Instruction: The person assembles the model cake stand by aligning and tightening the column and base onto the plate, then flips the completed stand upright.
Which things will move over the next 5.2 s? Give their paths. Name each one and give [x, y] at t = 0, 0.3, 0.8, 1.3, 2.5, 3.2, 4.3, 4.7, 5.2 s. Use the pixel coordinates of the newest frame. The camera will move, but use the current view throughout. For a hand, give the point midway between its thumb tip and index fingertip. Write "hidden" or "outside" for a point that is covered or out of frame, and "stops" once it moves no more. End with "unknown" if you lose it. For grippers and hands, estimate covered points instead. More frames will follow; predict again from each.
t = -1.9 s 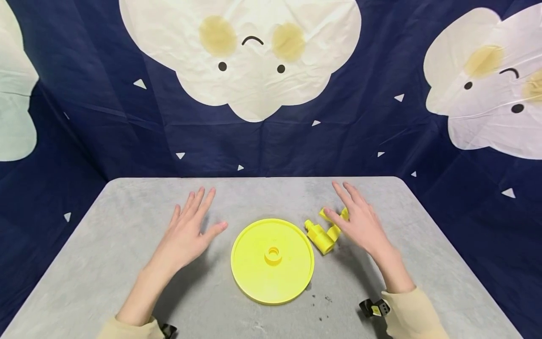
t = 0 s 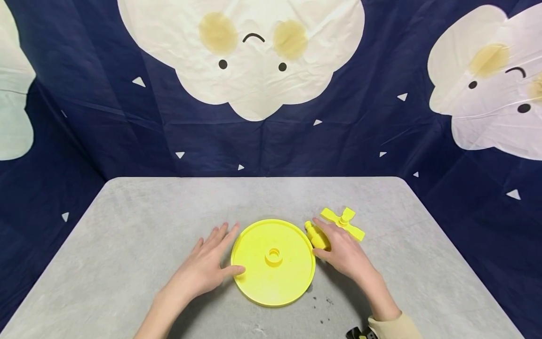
yellow cylindrical column: [318, 236] [318, 236] [321, 237] [323, 235] [328, 226] [330, 222] [306, 223] [296, 230] [285, 238]
left hand: [234, 247] [234, 253] [233, 261] stops
right hand: [306, 235] [308, 235] [312, 237] [317, 235] [319, 227] [322, 221] [299, 220] [288, 226] [276, 234]

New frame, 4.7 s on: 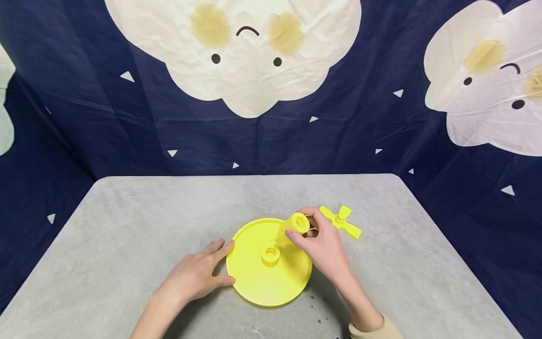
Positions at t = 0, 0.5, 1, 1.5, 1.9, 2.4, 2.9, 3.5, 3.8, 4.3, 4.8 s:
yellow cylindrical column: [293, 229] [282, 237] [277, 242] [275, 244] stops
right hand: [284, 225] [272, 234] [266, 239] [262, 240] [266, 231] [264, 230] [261, 238] [260, 234] [260, 237] [262, 236] [264, 230]

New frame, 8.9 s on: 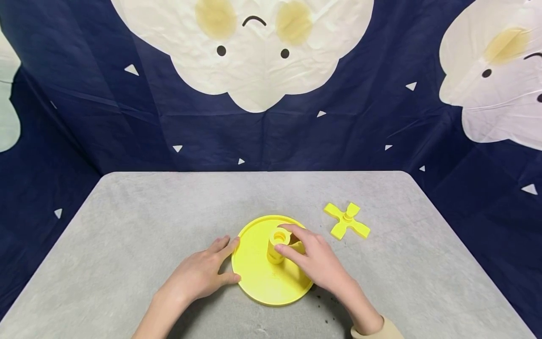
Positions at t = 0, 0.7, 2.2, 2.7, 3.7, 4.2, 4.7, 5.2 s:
right hand: [269, 238] [268, 232] [267, 235] [265, 238] [306, 225] [335, 215] [350, 214] [350, 225]

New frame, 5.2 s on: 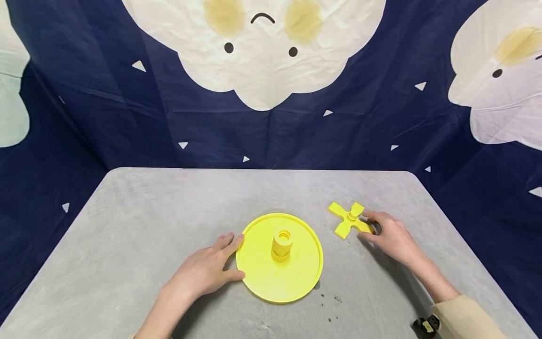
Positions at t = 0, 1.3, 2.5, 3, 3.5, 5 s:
yellow cross-shaped base: [351, 218] [353, 214] [349, 206] [332, 202] [320, 211] [284, 228]
right hand: [355, 225] [359, 220] [346, 192] [329, 185] [310, 192] [264, 237]

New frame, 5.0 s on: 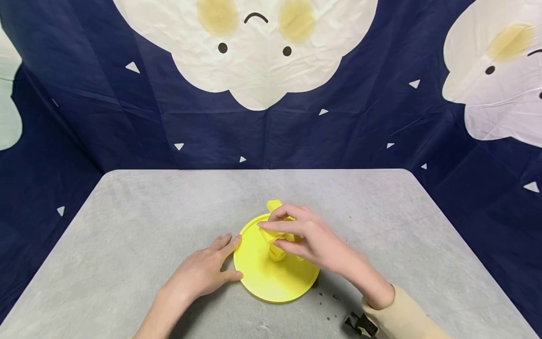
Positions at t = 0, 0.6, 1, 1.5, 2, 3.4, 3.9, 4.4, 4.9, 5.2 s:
right hand: [260, 237] [251, 248] [248, 242] [254, 229] [264, 225] [292, 240] [287, 228] [290, 231] [292, 236] [289, 238]

